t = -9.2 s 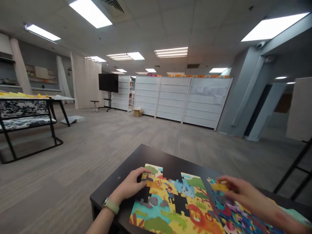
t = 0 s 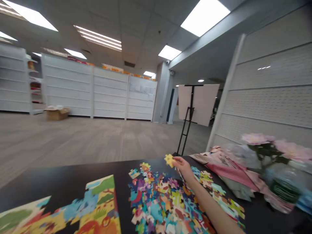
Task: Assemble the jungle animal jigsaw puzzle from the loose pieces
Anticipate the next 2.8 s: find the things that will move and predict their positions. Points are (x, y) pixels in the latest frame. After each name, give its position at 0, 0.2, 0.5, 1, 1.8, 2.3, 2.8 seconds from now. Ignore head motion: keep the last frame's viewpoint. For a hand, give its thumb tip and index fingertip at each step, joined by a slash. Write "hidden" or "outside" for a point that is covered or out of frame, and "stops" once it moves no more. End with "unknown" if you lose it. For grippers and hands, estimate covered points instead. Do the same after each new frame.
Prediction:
yellow puzzle piece with grass tuft: (169, 160) (162, 164) (113, 201) outside (68, 233) stops
blue and cream puzzle piece: hidden hidden (128, 221) outside (102, 221) (79, 197) (78, 183)
right hand: (173, 159)/(173, 160) (162, 164)/(164, 161) (110, 205)/(115, 193) (73, 228)/(76, 220) (105, 220)/(104, 207) (106, 222)/(100, 209) (107, 229)/(93, 228)

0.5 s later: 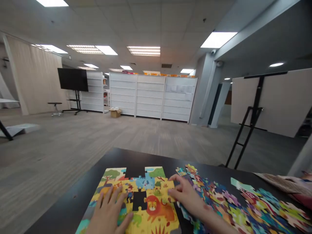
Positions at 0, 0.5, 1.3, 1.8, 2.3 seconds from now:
yellow puzzle piece with grass tuft: (167, 189) (140, 200) (139, 198) stops
blue and cream puzzle piece: (184, 211) (152, 209) (162, 200) (143, 176) (139, 165)
left hand: (131, 212)/(127, 195) (131, 213)/(129, 193) (138, 206)/(139, 201) (142, 173)/(142, 168) (139, 163)/(138, 162)
right hand: (167, 190)/(168, 183) (142, 195)/(143, 191) (165, 200)/(162, 190) (163, 203)/(158, 190) (163, 209)/(153, 203)

